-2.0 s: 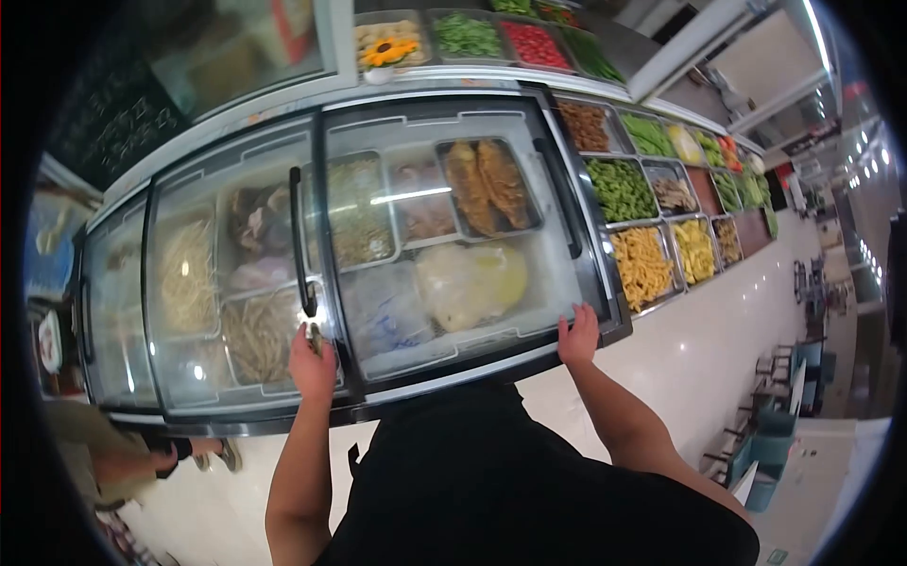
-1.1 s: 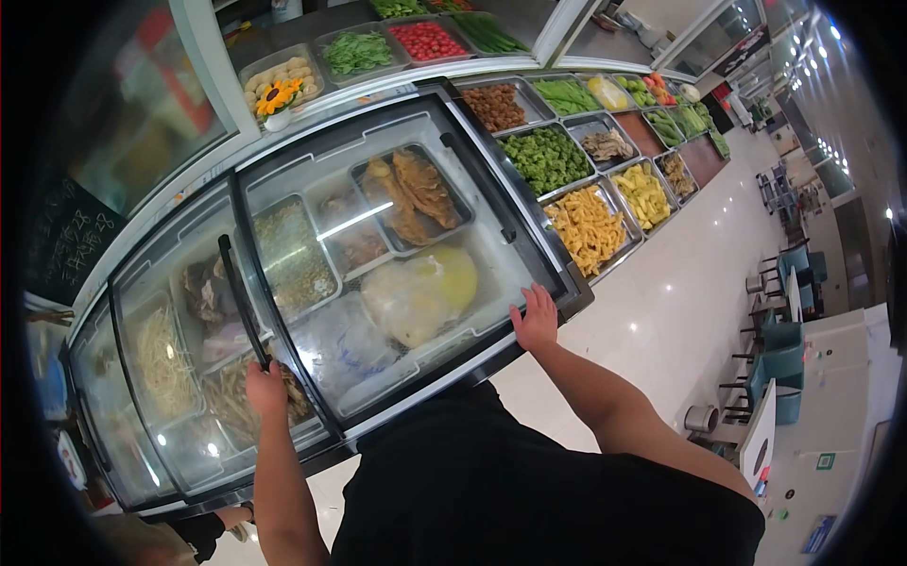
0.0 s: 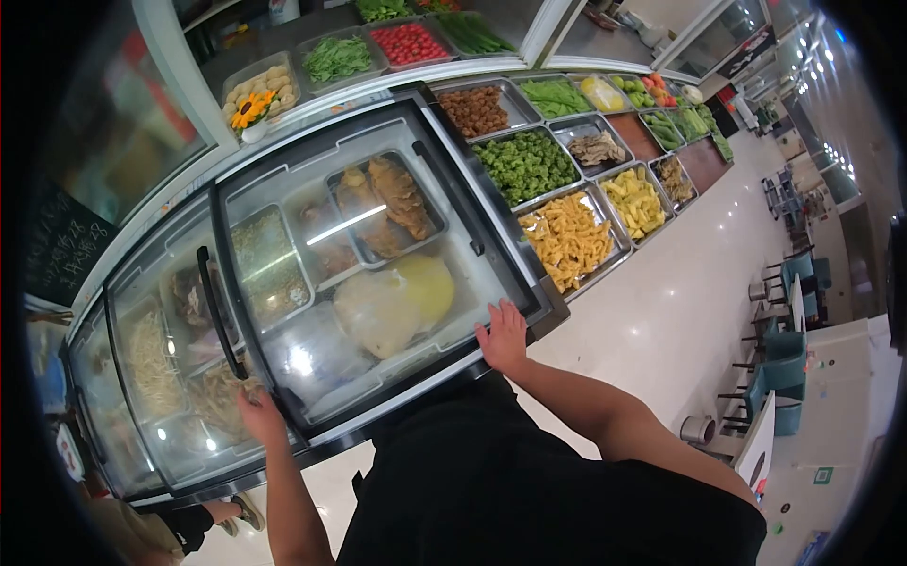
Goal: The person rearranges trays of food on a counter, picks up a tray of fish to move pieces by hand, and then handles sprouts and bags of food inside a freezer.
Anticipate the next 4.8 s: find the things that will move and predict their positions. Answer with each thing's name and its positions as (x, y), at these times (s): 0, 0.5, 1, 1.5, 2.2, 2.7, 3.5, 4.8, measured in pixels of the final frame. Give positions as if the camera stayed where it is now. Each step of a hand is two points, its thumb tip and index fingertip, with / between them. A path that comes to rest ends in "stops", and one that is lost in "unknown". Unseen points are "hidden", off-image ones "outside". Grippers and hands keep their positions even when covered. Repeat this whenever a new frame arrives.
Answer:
metal tray of garlic chives: (689, 123) (689, 123) (689, 123) (689, 123) (689, 123) (689, 123) (699, 149) (683, 179)
left hand: (258, 391)/(239, 384) (481, 353)/(470, 347) (557, 314)/(548, 308) (619, 280)/(614, 282) (675, 250)/(671, 255) (701, 232)/(698, 237) (703, 240)/(700, 244) (705, 254)/(703, 259)
right hand: (481, 324)/(495, 303) (583, 286)/(578, 282) (650, 257)/(646, 258) (669, 169)/(665, 172) (705, 188)/(703, 192) (693, 141)/(690, 145) (704, 163)/(703, 166) (690, 147)/(687, 144)

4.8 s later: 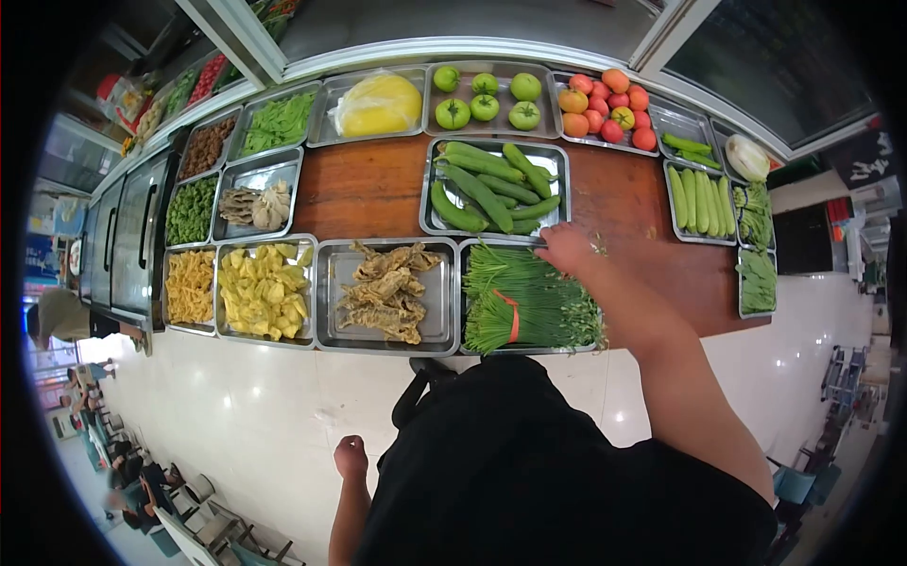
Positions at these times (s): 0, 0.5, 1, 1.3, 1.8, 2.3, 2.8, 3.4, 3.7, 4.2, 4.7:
metal tray of dark green gourds: (496, 188) (545, 194) (594, 200) (612, 194) stops
metal tray with bagged yellow food: (371, 106) (371, 106) (371, 106) (371, 106) (371, 106) (371, 106) (366, 113) (356, 182) (370, 186) (407, 190) (479, 188)
left hand: (357, 438)/(357, 440) (387, 426)/(387, 429) (389, 417)/(388, 420) (392, 425)/(391, 430) (377, 413)/(378, 415) (287, 384)/(290, 387) (268, 420)/(270, 423) (261, 369)/(263, 372) (262, 381)/(263, 384) (301, 379)/(303, 382) (313, 378)/(314, 380)
right hand: (540, 243)/(548, 233) (592, 236)/(603, 236) (635, 251)/(647, 246) (649, 242)/(662, 239) (645, 236)/(655, 230) (386, 178)/(394, 164) (343, 158)/(353, 145) (339, 225)/(349, 223) (407, 177)/(411, 176) (460, 209)/(454, 192) (540, 206)/(534, 192)

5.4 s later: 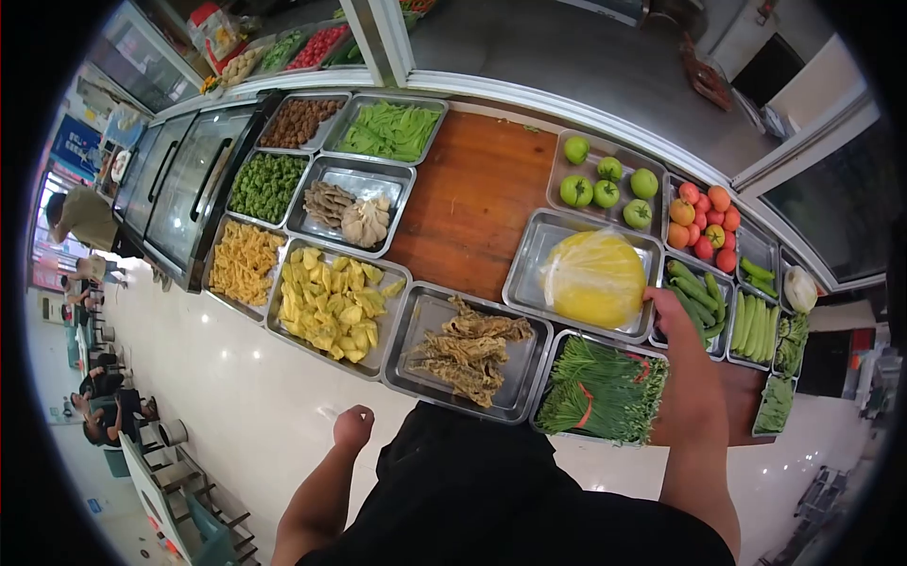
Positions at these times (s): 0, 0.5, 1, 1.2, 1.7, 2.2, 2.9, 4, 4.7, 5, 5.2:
metal tray with bagged yellow food: (585, 276) (638, 284) (453, 229) (299, 225) (163, 255) (153, 215) (214, 119) (282, 53) stops
left hand: (370, 414)/(368, 416) (340, 416)/(341, 416) (226, 399)/(228, 400) (198, 368)/(203, 366) (144, 291)/(152, 283) (135, 219)/(145, 217) (170, 205)/(172, 196) stops
right hand: (643, 294)/(639, 296) (693, 317)/(689, 307) (467, 354)/(481, 327) (300, 306)/(311, 290) (176, 262)/(183, 250) (153, 237)/(165, 226) (201, 145)/(211, 139) (273, 71)/(281, 73) (187, 160)/(188, 163) (161, 227)/(163, 231) (162, 228)/(168, 230)

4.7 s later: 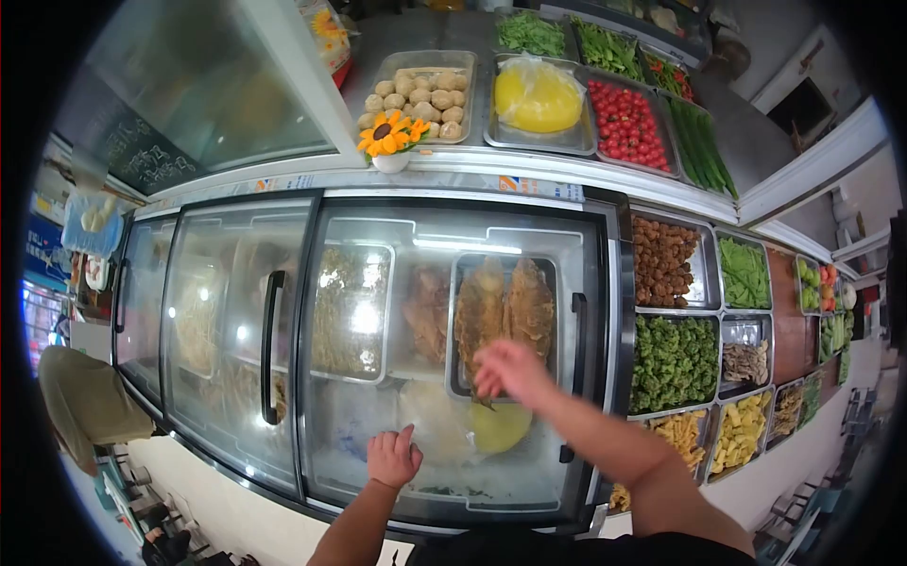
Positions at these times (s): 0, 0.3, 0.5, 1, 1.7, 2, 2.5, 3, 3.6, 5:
sliding glass freezer lid with black handle: (234, 333) (234, 333) (234, 333) (234, 333) (228, 351) (213, 346) (182, 333) (185, 337) (177, 331) (172, 334)
metal tray of small fried fish: (252, 392) (252, 392) (252, 392) (252, 392) (252, 392) (252, 392) (252, 392) (274, 405) (267, 406) (266, 424)
left hand: (413, 447)/(412, 429) (409, 446)/(408, 429) (408, 452)/(404, 434) (285, 482)/(278, 471) (271, 410)/(266, 405) (246, 402)/(241, 399) (204, 385)/(200, 382) (202, 380)/(198, 377) (193, 375)/(189, 372) (190, 379)/(188, 376)
right hand: (482, 357)/(477, 361) (472, 509)/(468, 507) (490, 510)/(493, 502) (381, 524)/(389, 517) (362, 513)/(371, 508) (356, 510)/(366, 504) (292, 464)/(296, 457) (294, 402)/(312, 404) (293, 408)/(300, 410) (320, 438)/(317, 417)

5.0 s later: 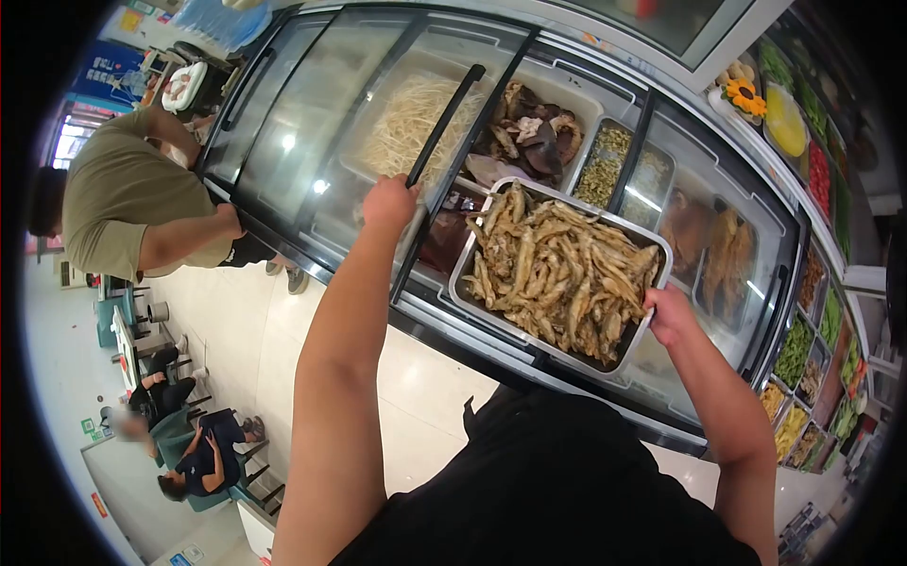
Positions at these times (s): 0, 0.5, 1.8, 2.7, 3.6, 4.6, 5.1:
sliding glass freezer lid with black handle: (371, 130) (375, 136) (523, 167) stops
metal tray of small fried fish: (558, 275) (673, 325) (741, 421) (755, 500) (785, 462) (794, 448) (810, 434)
metal tray of mushrooms: (813, 374) (813, 374) (813, 374) (813, 374) (813, 374) (794, 359) (816, 387)
metal tray of flat green beans: (829, 318) (829, 318) (829, 318) (829, 318) (829, 318) (827, 319) (840, 343)
left hand: (418, 190)/(404, 186) (430, 195)/(420, 198) (693, 387)/(688, 382) (718, 527)/(728, 499) (769, 501)/(772, 476) (778, 503)/(778, 484) (800, 484)/(800, 465)
right hand: (645, 303)/(640, 281) (733, 385)/(727, 352) (751, 450)/(754, 431) (778, 491)/(776, 484) (805, 422)/(807, 411) (824, 356)/(823, 355) (840, 381)/(841, 376)

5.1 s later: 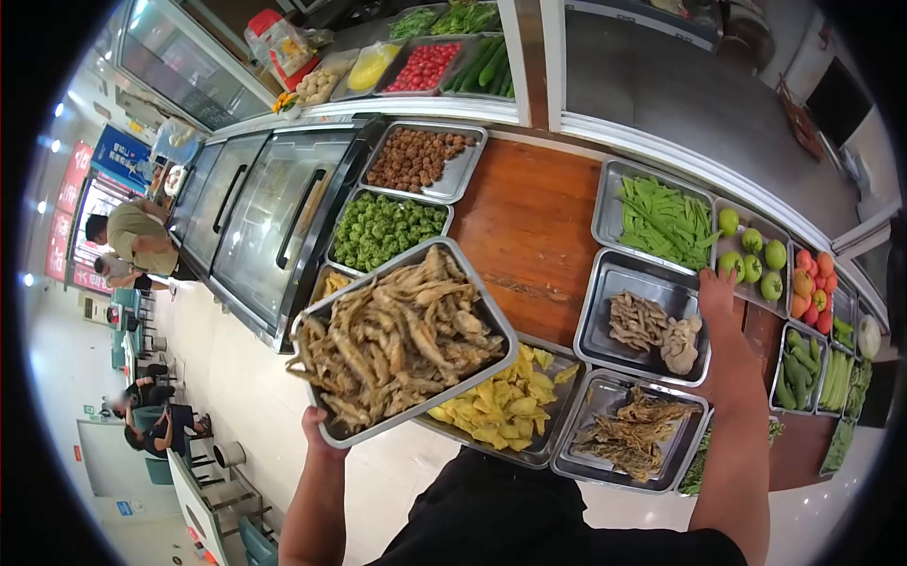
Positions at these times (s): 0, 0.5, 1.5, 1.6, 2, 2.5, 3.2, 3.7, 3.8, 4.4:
metal tray of small fried fish: (404, 340) (491, 304) (506, 269) stops
left hand: (322, 411)/(340, 376) (391, 346)/(419, 318) (435, 315)/(433, 313) (442, 312)/(438, 301) (468, 290)/(456, 269) (474, 277)/(482, 249) (448, 286)/(443, 271) (467, 320)/(436, 285) (469, 326)/(438, 292) (465, 310)/(447, 298)
right hand: (706, 283)/(705, 275) (590, 317)/(573, 314) (560, 308)/(579, 312) (548, 298)/(563, 270) (548, 289)/(555, 254) (518, 305)/(508, 258) (477, 288)/(472, 269) (500, 323)/(525, 283) (507, 331)/(539, 290) (508, 317)/(531, 274)

